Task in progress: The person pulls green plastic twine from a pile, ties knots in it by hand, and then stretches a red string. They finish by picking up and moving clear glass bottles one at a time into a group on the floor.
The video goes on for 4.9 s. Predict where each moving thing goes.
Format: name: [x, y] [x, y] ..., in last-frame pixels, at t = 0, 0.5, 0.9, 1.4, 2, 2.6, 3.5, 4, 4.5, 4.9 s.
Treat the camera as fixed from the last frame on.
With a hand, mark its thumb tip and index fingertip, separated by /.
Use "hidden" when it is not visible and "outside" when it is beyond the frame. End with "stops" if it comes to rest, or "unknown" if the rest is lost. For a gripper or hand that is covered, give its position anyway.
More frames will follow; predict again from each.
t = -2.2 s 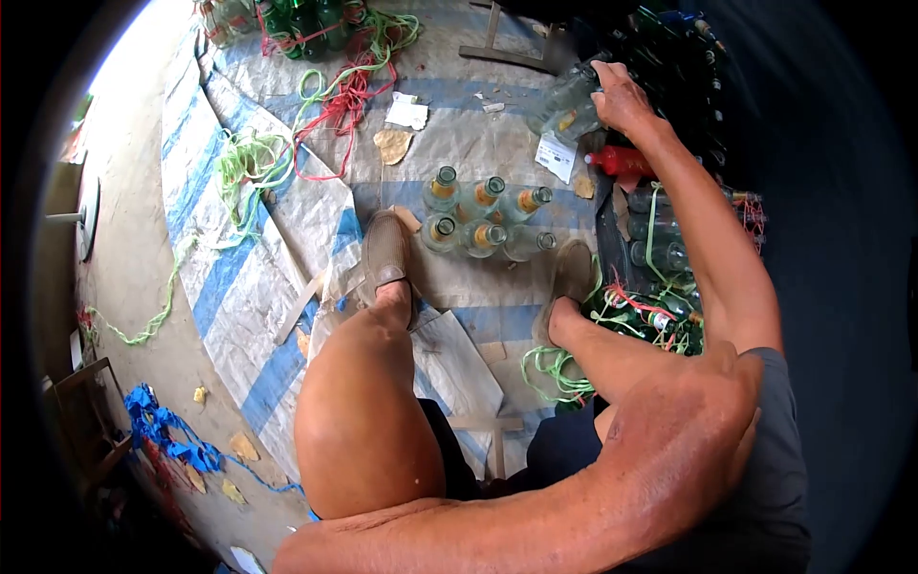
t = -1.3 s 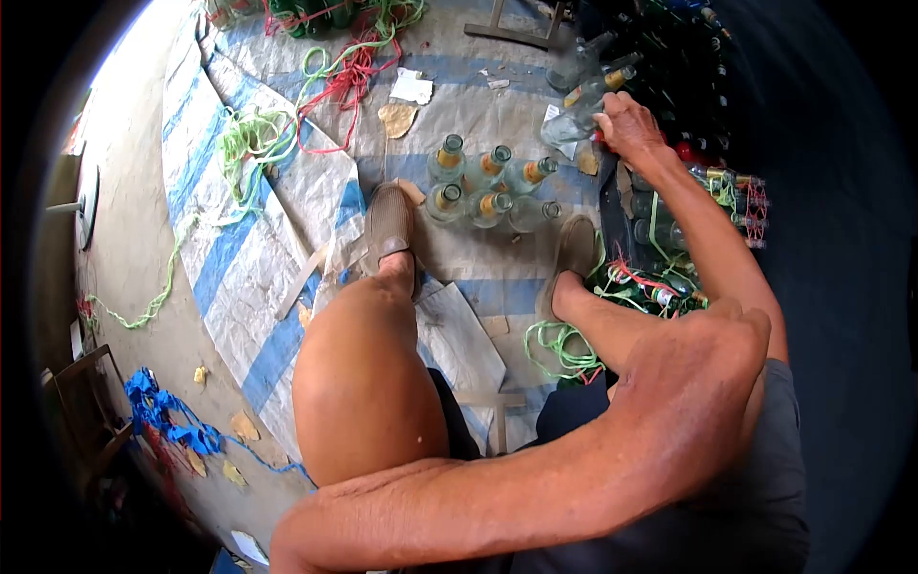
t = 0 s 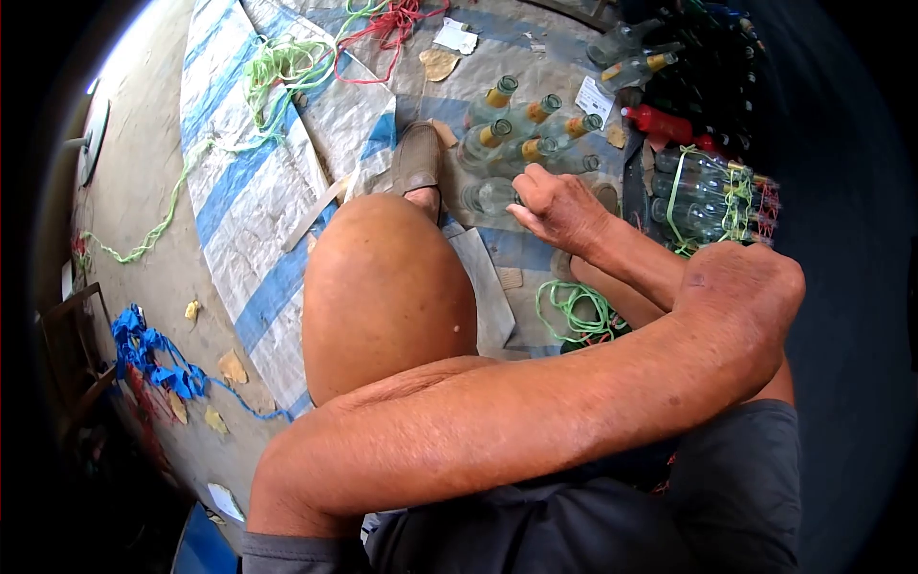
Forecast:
clear glass bottle: [493, 197] [478, 184] stops
clear glass bottle with yellow label: [634, 70] [634, 70] [634, 70] [634, 70] [635, 69] [632, 110] [542, 208] [521, 196] stops
left hand: [743, 322]/[753, 309] [746, 336]/[751, 329] [758, 312]/[755, 300] [755, 321]/[753, 302] [765, 297]/[766, 268] [746, 317]/[746, 295] [744, 328]/[741, 321] [742, 328]/[737, 329] [749, 361]/[763, 330] [755, 336]/[758, 321]
right hand: [516, 211]/[529, 195] [493, 198]/[505, 183] [495, 198]/[503, 174] [620, 100]/[631, 96] [663, 69]/[671, 50] [664, 103]/[670, 100] [576, 215]/[583, 203] [546, 207]/[556, 196] [541, 208]/[550, 195] [540, 210]/[549, 190]

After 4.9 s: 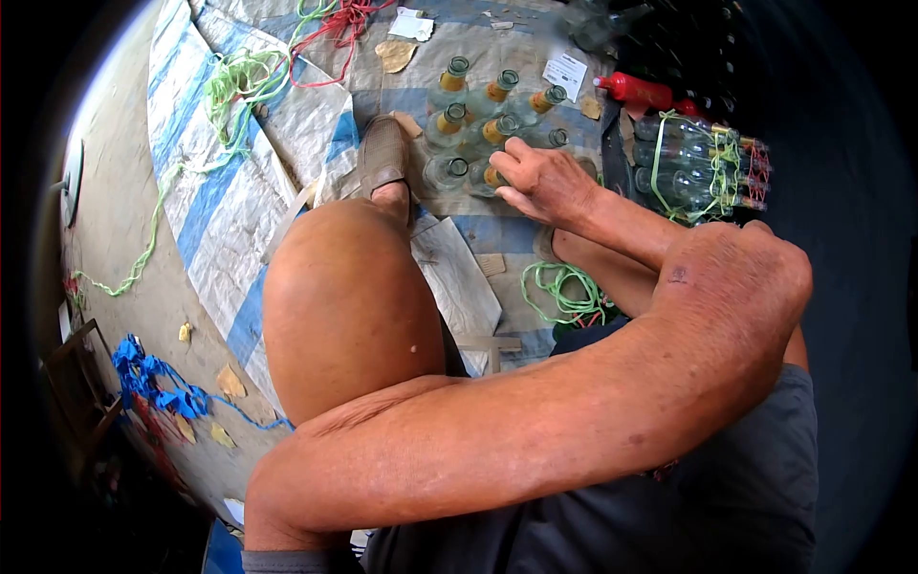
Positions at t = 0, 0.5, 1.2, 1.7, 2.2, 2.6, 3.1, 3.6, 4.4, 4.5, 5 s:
clear glass bottle: [581, 17] [581, 17] [585, 7] [582, 20] [587, 90] [574, 169] [535, 184] stops
left hand: [747, 322]/[750, 305] [754, 319]/[760, 282] [782, 275]/[772, 268] [771, 302]/[765, 288] [732, 325]/[735, 296] [712, 351]/[717, 326] [711, 353]/[722, 315] [701, 355]/[716, 319] [687, 356]/[694, 330] stops
right hand: [504, 194]/[511, 173] [588, 80]/[592, 69] outside [599, 13]/[603, 5] [623, 77]/[629, 68] [607, 167]/[612, 151] [555, 193]/[561, 177] [555, 198]/[561, 177] [549, 196]/[559, 181] stops

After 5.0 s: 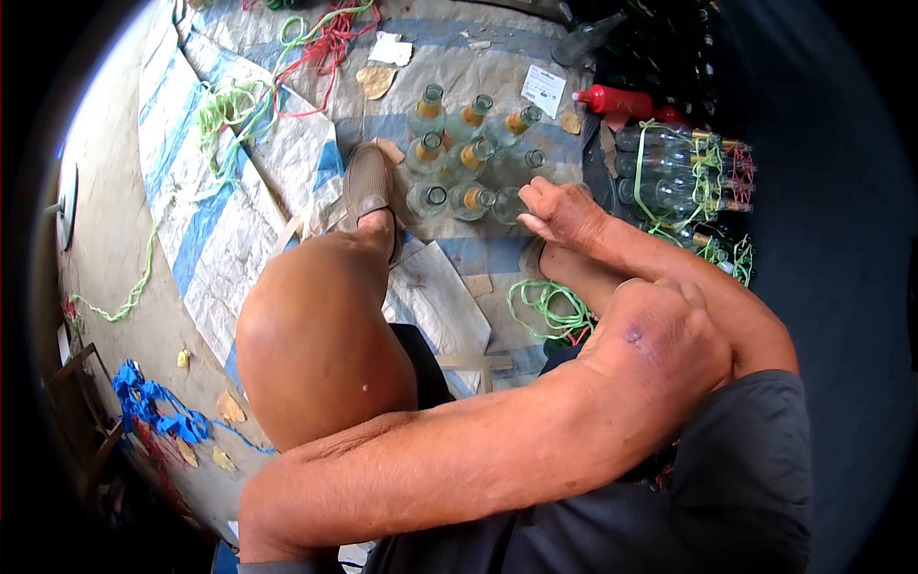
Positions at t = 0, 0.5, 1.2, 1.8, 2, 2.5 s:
clear glass bottle: [582, 40] [582, 40] [585, 37] [584, 79] [587, 126] [589, 148]
left hand: [662, 369]/[665, 346] [652, 352]/[664, 332] [677, 331]/[660, 317] [656, 355]/[647, 339] [640, 359]/[640, 337] [619, 348]/[622, 324]
right hand: [526, 219]/[535, 202] [541, 187]/[559, 159] [610, 26]/[619, 4] [614, 77]/[617, 68] [617, 120]/[620, 109] [619, 147]/[624, 135]

